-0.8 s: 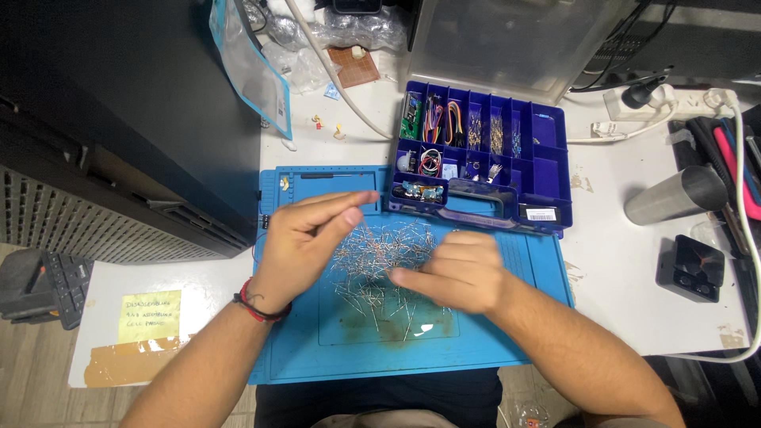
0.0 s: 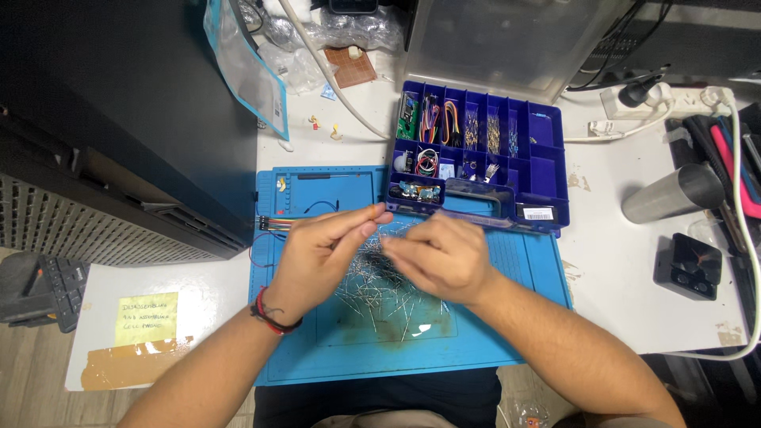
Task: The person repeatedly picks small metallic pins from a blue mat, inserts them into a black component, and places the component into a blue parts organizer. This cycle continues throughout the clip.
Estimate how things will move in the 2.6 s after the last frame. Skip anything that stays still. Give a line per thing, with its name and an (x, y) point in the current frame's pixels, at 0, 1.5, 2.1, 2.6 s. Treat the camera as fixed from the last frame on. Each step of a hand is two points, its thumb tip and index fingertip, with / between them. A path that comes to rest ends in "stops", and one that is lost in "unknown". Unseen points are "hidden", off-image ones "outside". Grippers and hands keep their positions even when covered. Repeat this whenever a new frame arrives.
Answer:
left hand: (376, 228)/(386, 207) (385, 239)/(393, 234) (379, 229)/(389, 226) (383, 233)/(398, 225)
right hand: (390, 249)/(385, 245) (403, 221)/(398, 223) (393, 239)/(398, 202) (390, 244)/(401, 226)

